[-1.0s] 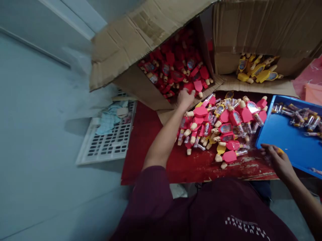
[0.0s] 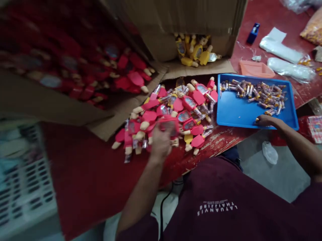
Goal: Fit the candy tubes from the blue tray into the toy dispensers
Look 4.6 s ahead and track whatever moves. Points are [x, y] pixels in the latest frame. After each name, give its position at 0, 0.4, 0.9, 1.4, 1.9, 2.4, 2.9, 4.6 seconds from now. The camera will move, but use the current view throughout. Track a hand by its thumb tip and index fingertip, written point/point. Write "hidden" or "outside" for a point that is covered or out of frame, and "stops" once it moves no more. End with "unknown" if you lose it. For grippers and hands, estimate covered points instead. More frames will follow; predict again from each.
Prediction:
red toy dispenser: [172, 105] [201, 129] [193, 132] [193, 134] [196, 140] [198, 141] [198, 143] [158, 102]
yellow-capped candy tube: [258, 120] [216, 123] [202, 130] [200, 132] [204, 141] [206, 141] [206, 143] hidden
yellow-capped candy tube: hidden [231, 118] [212, 127] [207, 128] [215, 139] [213, 137] [213, 139] [264, 100]
right hand: [184, 124]/[187, 124] [156, 131]/[156, 125] [149, 151]/[148, 143] [146, 151]/[150, 149] [150, 158]/[148, 151] [148, 155]/[150, 152] [150, 157]/[151, 156] [183, 102]/[184, 101]

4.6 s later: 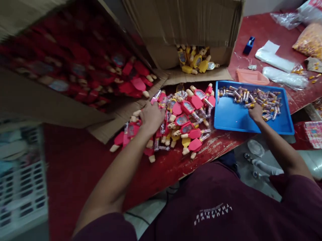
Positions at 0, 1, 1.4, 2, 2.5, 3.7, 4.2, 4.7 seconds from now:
red toy dispenser: hidden [113, 93] [174, 120] [189, 139] [190, 145] [156, 111] [132, 81] [132, 81]
red toy dispenser: hidden hidden hidden hidden hidden hidden [120, 63] [129, 84]
yellow-capped candy tube: hidden [201, 88] [179, 117] [194, 143] [194, 148] [155, 110] hidden hidden
yellow-capped candy tube: [252, 106] [208, 86] [190, 115] [203, 140] [200, 144] [164, 107] [170, 87] [174, 97]
left hand: [97, 110]/[91, 108] [38, 100]/[27, 99] [119, 145]/[115, 138] [137, 161]/[132, 155] [134, 165]/[131, 158] [103, 136]/[97, 131] [67, 93]/[64, 85] [58, 96]/[55, 91]
right hand: [178, 107]/[180, 106] [161, 100]/[165, 98] [130, 136]/[131, 128] [138, 157]/[141, 152] [139, 164]/[140, 160] [110, 128]/[111, 124] [141, 112]/[142, 113] [136, 117]/[135, 111]

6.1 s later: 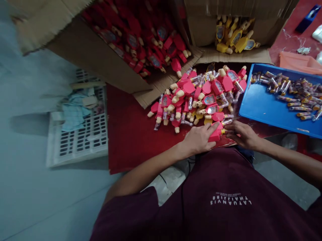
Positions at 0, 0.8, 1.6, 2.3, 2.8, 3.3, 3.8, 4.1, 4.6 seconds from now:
red toy dispenser: [215, 133] [212, 132] [201, 102] hidden hidden hidden hidden hidden hidden
red toy dispenser: hidden hidden hidden [179, 60] [195, 91] [227, 125] [229, 138] [230, 146] [229, 146]
yellow-capped candy tube: hidden hidden hidden hidden [269, 78] [244, 121] [238, 139] [241, 147] [240, 147]
yellow-capped candy tube: hidden hidden hidden hidden [279, 77] [258, 124] [250, 143] [251, 141] [257, 144]
left hand: [146, 142]/[149, 123] [144, 142]/[151, 124] [141, 85]/[129, 80] [114, 63]/[106, 59] [128, 75]/[133, 81] [164, 135]/[160, 126] [159, 146]/[161, 136] [160, 150]/[161, 143] [164, 151]/[160, 142]
right hand: [159, 138]/[156, 134] [157, 132]/[159, 139] [207, 92]/[206, 94] [209, 82]/[215, 84] [194, 91]/[191, 91] [177, 129]/[169, 124] [177, 144]/[169, 141] [175, 148]/[171, 145] [176, 149]/[171, 146]

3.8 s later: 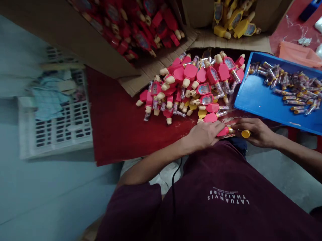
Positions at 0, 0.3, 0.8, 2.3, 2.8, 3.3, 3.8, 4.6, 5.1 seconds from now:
red toy dispenser: [221, 131] [222, 139] [221, 139] [194, 44] [183, 66] stops
red toy dispenser: hidden hidden hidden hidden hidden [183, 71] [215, 125] [216, 131] [218, 137]
yellow-capped candy tube: [233, 130] [235, 138] [235, 139] hidden hidden hidden hidden hidden hidden
yellow-capped candy tube: [246, 134] [246, 132] [252, 135] [228, 90] [221, 76] [213, 73] [239, 119] [239, 130] [240, 139]
left hand: [152, 137]/[154, 128] [153, 142]/[154, 134] [157, 143]/[154, 134] [115, 53]/[108, 56] unknown
right hand: [170, 135]/[162, 132] [168, 140]/[165, 137] [169, 140]/[165, 137] [159, 110]/[160, 110] [158, 96]/[158, 89] [149, 94]/[148, 88] [162, 125]/[156, 119] [164, 132]/[163, 127] [166, 139]/[163, 134]

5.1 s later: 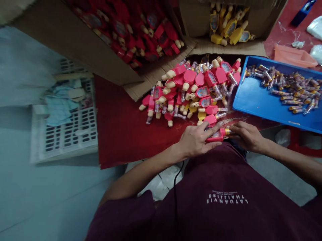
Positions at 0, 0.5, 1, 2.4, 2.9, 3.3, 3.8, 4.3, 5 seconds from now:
red toy dispenser: [215, 135] [216, 137] [218, 141] [146, 128] [160, 121] stops
red toy dispenser: hidden hidden hidden hidden hidden hidden [174, 66] [213, 106] [206, 115]
yellow-capped candy tube: [231, 133] [230, 132] [229, 137] [136, 118] hidden hidden hidden hidden hidden
yellow-capped candy tube: hidden hidden hidden hidden hidden [253, 70] [215, 75] [226, 115] [219, 122]
yellow-capped candy tube: hidden hidden hidden hidden hidden hidden [222, 77] [225, 122] [224, 130]
left hand: [152, 145]/[153, 124] [152, 145]/[153, 126] [151, 142]/[156, 129] [91, 121]/[86, 121] [79, 59]/[72, 50] [87, 61]/[84, 59] [90, 63]/[95, 64] [141, 105]/[136, 101] [137, 111]/[133, 108]
right hand: [163, 137]/[159, 132] [163, 139]/[159, 133] [161, 134]/[162, 138] unknown

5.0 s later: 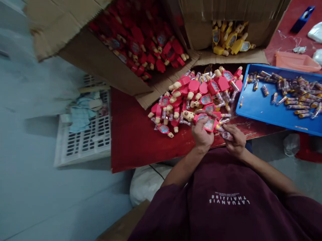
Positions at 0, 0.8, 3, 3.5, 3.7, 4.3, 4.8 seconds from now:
red toy dispenser: [206, 123] [196, 128] [168, 97] hidden hidden hidden hidden
red toy dispenser: hidden hidden hidden hidden hidden [181, 86] [202, 118]
yellow-capped candy tube: [221, 129] [216, 138] hidden hidden hidden hidden hidden
yellow-capped candy tube: [227, 136] hidden hidden [233, 68] [245, 74] [210, 94] [221, 120]
yellow-capped candy tube: hidden hidden hidden [234, 68] [252, 67] [223, 98] [232, 130]
left hand: [140, 119]/[137, 116] [140, 121]/[137, 115] [102, 91]/[99, 98] [97, 58]/[95, 59] unknown
right hand: [155, 137]/[153, 129] [152, 133]/[149, 135] unknown

